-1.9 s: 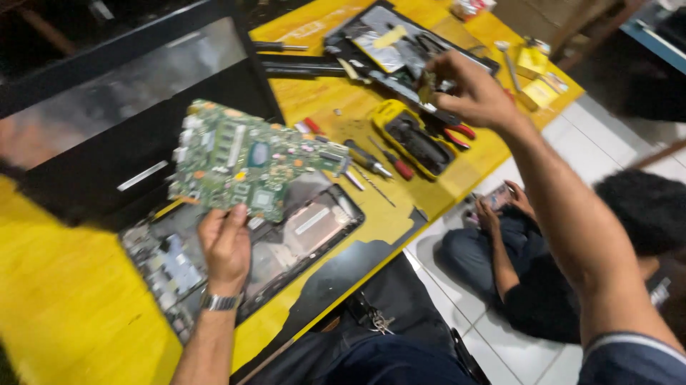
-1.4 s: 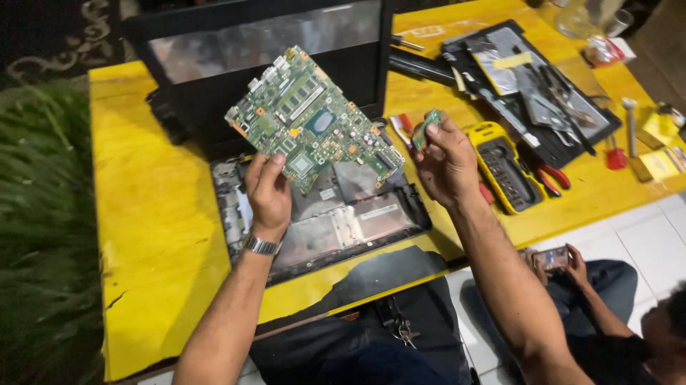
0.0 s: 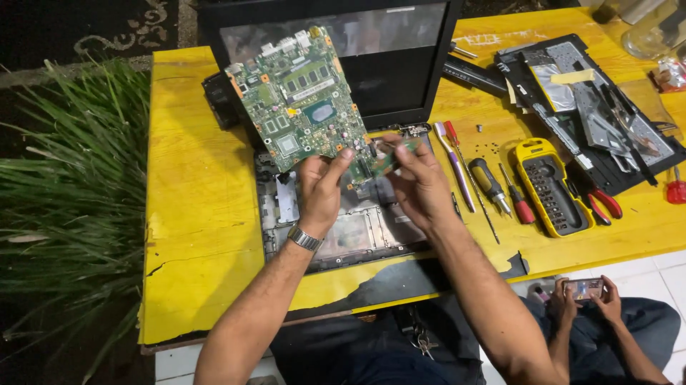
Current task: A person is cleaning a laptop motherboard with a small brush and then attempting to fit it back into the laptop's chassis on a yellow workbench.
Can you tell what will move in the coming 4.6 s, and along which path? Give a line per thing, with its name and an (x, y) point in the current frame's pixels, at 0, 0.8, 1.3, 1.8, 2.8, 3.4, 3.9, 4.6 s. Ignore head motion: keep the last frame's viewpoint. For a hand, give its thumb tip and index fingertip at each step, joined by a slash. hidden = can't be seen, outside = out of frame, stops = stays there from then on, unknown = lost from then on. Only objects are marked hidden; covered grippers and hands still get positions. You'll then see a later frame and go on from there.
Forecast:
left hand: (345, 154)/(334, 179) (348, 156)/(345, 178) (347, 158)/(345, 178) (343, 155)/(339, 179) (354, 154)/(343, 182) (369, 169)/(336, 166) (376, 166)/(347, 159) (373, 165)/(349, 155)
right hand: (399, 147)/(400, 146) (396, 167)/(408, 152) (393, 169)/(405, 152) (399, 167)/(411, 152) (390, 170)/(400, 153) stops

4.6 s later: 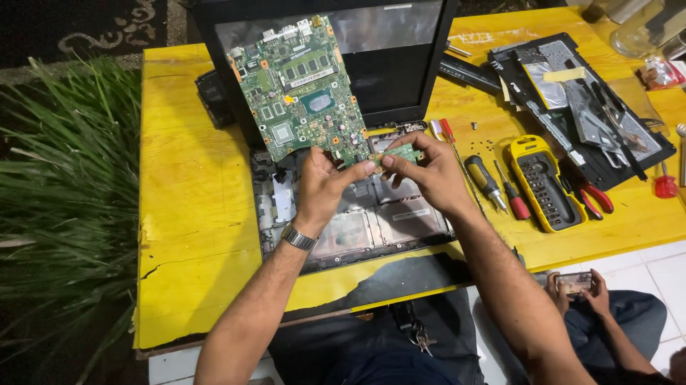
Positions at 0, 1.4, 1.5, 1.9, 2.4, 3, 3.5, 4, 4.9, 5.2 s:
green laptop motherboard: (298, 95) (301, 88) (299, 88) (294, 102) (267, 185) (279, 219) (284, 124) (311, 102) (295, 102) (296, 102)
small green circuit board: (397, 157) (397, 159) (395, 160) (399, 166) (406, 193) (402, 209) (409, 182) (408, 165) (394, 161) (399, 157)
left hand: (371, 161)/(346, 152) (357, 161)/(333, 158) (358, 160)/(338, 159) (374, 167)/(344, 177) (374, 182)/(362, 166) (352, 191)/(370, 186) (377, 185)/(371, 165) (391, 173)/(364, 190) (372, 172)/(361, 159) (371, 169)/(361, 147)
right hand: (386, 161)/(390, 151) (394, 165)/(389, 157) (393, 167)/(390, 158) (388, 176)/(392, 162) (388, 193)/(391, 184) (400, 217)/(397, 201) (389, 185)/(395, 180) (386, 176)/(397, 170) (379, 175)/(385, 181) (381, 173)/(384, 177)

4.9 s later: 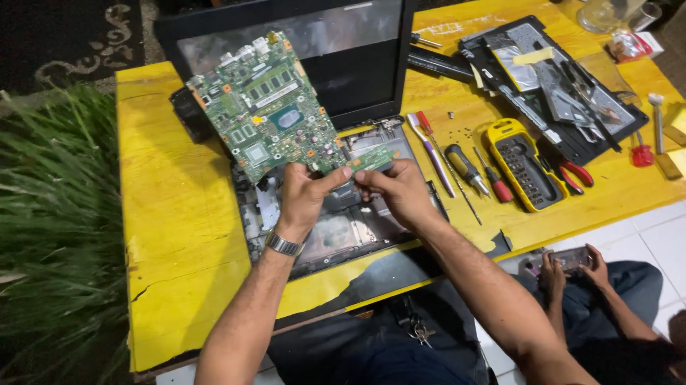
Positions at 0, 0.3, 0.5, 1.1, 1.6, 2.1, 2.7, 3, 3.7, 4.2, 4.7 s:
green laptop motherboard: (266, 112) (266, 112) (265, 109) (275, 118) (275, 118) (265, 119) (267, 118) (273, 118) (276, 122) (270, 121) (270, 123)
long red-handled screwdriver: (449, 167) (449, 167) (449, 167) (449, 167) (449, 167) (449, 167) (449, 167) (451, 157) (462, 151) (486, 121) (483, 105)
left hand: (349, 174)/(338, 163) (348, 171)/(337, 150) (349, 165)/(337, 142) (367, 155)/(342, 192) (363, 153)/(339, 190) (350, 158)/(332, 190) (349, 159)/(331, 189) (352, 167)/(344, 164) (363, 155)/(337, 187) (350, 170)/(342, 168) (351, 172)/(341, 180)
right hand: (357, 177)/(364, 181) (357, 174)/(361, 178) (358, 178)/(360, 176) (468, 173)/(474, 161) (476, 170)/(485, 162) (461, 140)/(460, 136) (467, 206)/(475, 201) (470, 204)/(481, 204) (489, 189)/(496, 189) (528, 106)/(542, 110) (523, 72)/(528, 67)

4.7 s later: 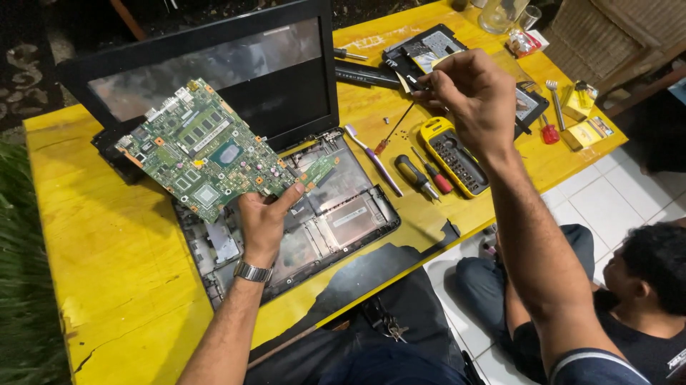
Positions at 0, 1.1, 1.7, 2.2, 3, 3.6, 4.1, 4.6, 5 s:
green laptop motherboard: (206, 150) (206, 153) (199, 152) (200, 152) (184, 158) (181, 158) (182, 163) stops
small green circuit board: (318, 171) (319, 175) (312, 175) (314, 175) (303, 174) stops
long red-handled screwdriver: (407, 109) (411, 112) (402, 115) (401, 113) (405, 111) (391, 228) (405, 191) (398, 191) (389, 200)
left hand: (299, 188)/(290, 197) (296, 191)/(269, 218) (292, 191)/(287, 199) (294, 191)/(288, 196) (286, 186)/(280, 197) (284, 188)/(272, 216) (293, 179)/(287, 202) stops
right hand: (435, 77)/(438, 72) (436, 81)/(442, 77) (430, 80)/(433, 73) (417, 88)/(421, 85) (405, 129)/(402, 118) (348, 184)/(342, 167) (335, 187)/(323, 185) (325, 188)/(314, 185) (318, 191)/(305, 194)

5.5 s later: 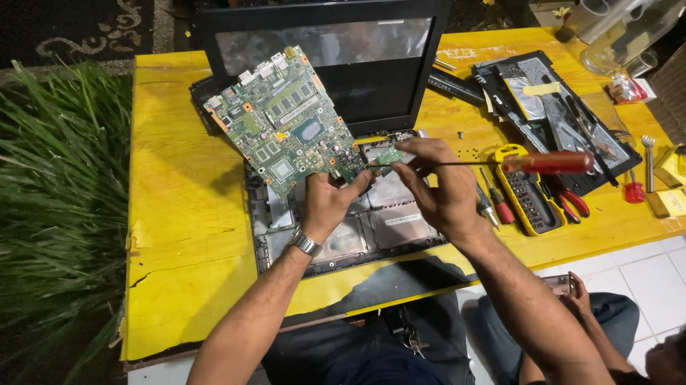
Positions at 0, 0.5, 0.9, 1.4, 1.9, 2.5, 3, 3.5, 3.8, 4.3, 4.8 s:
green laptop motherboard: (288, 123) (292, 128) (288, 128) (284, 126) (283, 128) (289, 128) (285, 121) (300, 123) (306, 125) (307, 123) (300, 125)
small green circuit board: (387, 158) (390, 156) (387, 155) (383, 152) (382, 152) (384, 154) (386, 154) (395, 164) (396, 171) (396, 170) (400, 163)
long red-handled screwdriver: (482, 164) (471, 178) (470, 176) (477, 183) (486, 175) (511, 172) (486, 123) (457, 143) (451, 158) (450, 154) (457, 144)
left hand: (376, 161)/(364, 187) (368, 176)/(337, 196) (363, 176)/(350, 157) (357, 172)/(352, 187) (357, 170)/(349, 199) (356, 174)/(350, 187) (363, 169)/(350, 188) (370, 173)/(348, 203) stops
right hand: (395, 162)/(401, 145) (388, 169)/(398, 167) (394, 167)/(404, 163) (388, 169)/(399, 165) (392, 166)/(388, 161) (391, 162)/(397, 164) (464, 162)/(451, 163) (441, 180)/(440, 181) (436, 187)/(439, 188) (437, 172)/(437, 169) (387, 171)/(391, 177)

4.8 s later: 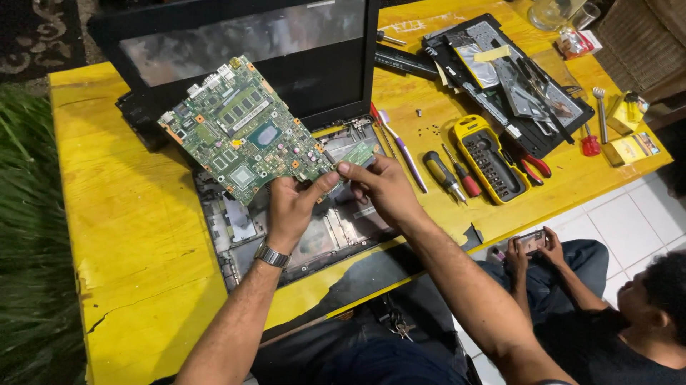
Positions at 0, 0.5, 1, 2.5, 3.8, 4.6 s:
green laptop motherboard: (243, 132) (237, 135) (245, 126) (290, 109) (307, 120) (334, 123)
small green circuit board: (357, 156) (353, 157) (358, 141) (395, 119) (404, 104) (424, 96)
left hand: (325, 172)/(311, 205) (321, 171)/(308, 204) (313, 177)/(291, 193) (286, 155)/(292, 170) (276, 157)/(279, 182) (304, 167)/(312, 177)
right hand: (344, 168)/(350, 172) (340, 171)/(347, 177) (344, 159)/(353, 163) (376, 148)/(380, 135) (395, 134)/(395, 130) (361, 160)/(371, 158)

